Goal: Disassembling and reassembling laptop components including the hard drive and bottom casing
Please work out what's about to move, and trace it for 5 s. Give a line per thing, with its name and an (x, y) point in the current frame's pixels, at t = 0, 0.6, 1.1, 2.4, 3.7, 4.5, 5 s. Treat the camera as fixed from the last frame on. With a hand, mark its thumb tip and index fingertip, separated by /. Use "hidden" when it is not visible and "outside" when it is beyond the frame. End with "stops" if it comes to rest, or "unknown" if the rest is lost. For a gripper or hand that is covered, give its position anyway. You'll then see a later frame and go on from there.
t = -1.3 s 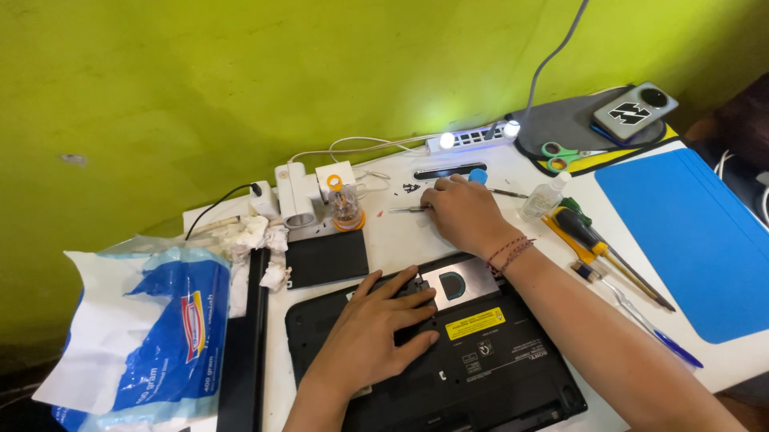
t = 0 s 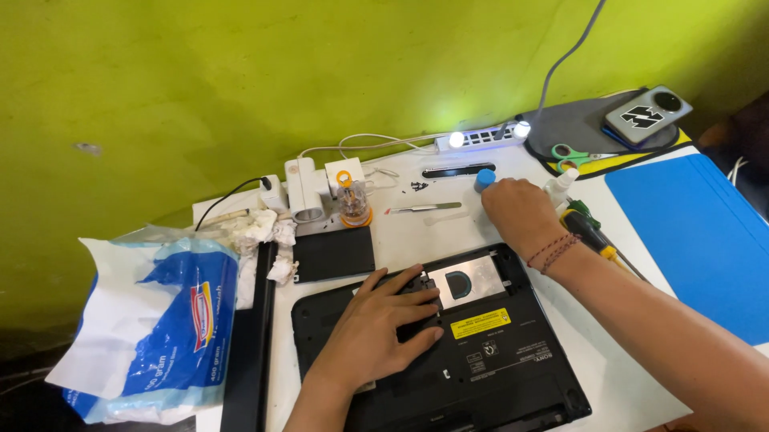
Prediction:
small metal precision screwdriver: hidden (448, 165) (450, 168) (443, 258) (440, 265) (444, 261) (464, 236)
left hand: (439, 332)/(439, 311) (438, 331)/(438, 310) (439, 331)/(439, 310) (415, 293)/(412, 292) (412, 296)/(407, 295) (414, 297)/(407, 298) (410, 291)/(407, 292)
right hand: (518, 207)/(506, 211) (447, 167)/(454, 166) (441, 173)/(447, 170) (445, 257)/(445, 257) (447, 266)/(447, 259) (448, 266)/(447, 256) (472, 235)/(475, 228)

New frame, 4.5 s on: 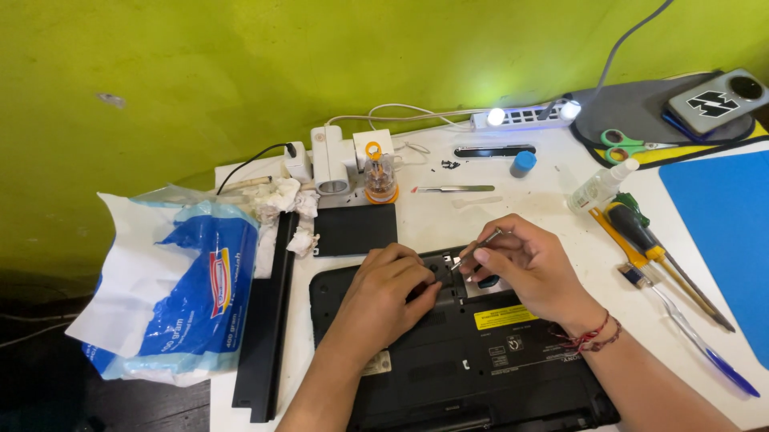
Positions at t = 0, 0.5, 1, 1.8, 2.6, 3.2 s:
small metal precision screwdriver: (476, 248) (500, 224) (528, 199) (516, 197) stops
left hand: (439, 284)/(431, 284) (437, 277)/(433, 278) (434, 273)/(438, 267) (434, 187)/(434, 185) (431, 173)/(434, 170) (444, 178)/(443, 166)
right hand: (479, 254)/(478, 243) (509, 223)/(512, 216) (542, 191)/(542, 192) (528, 199)/(530, 193) stops

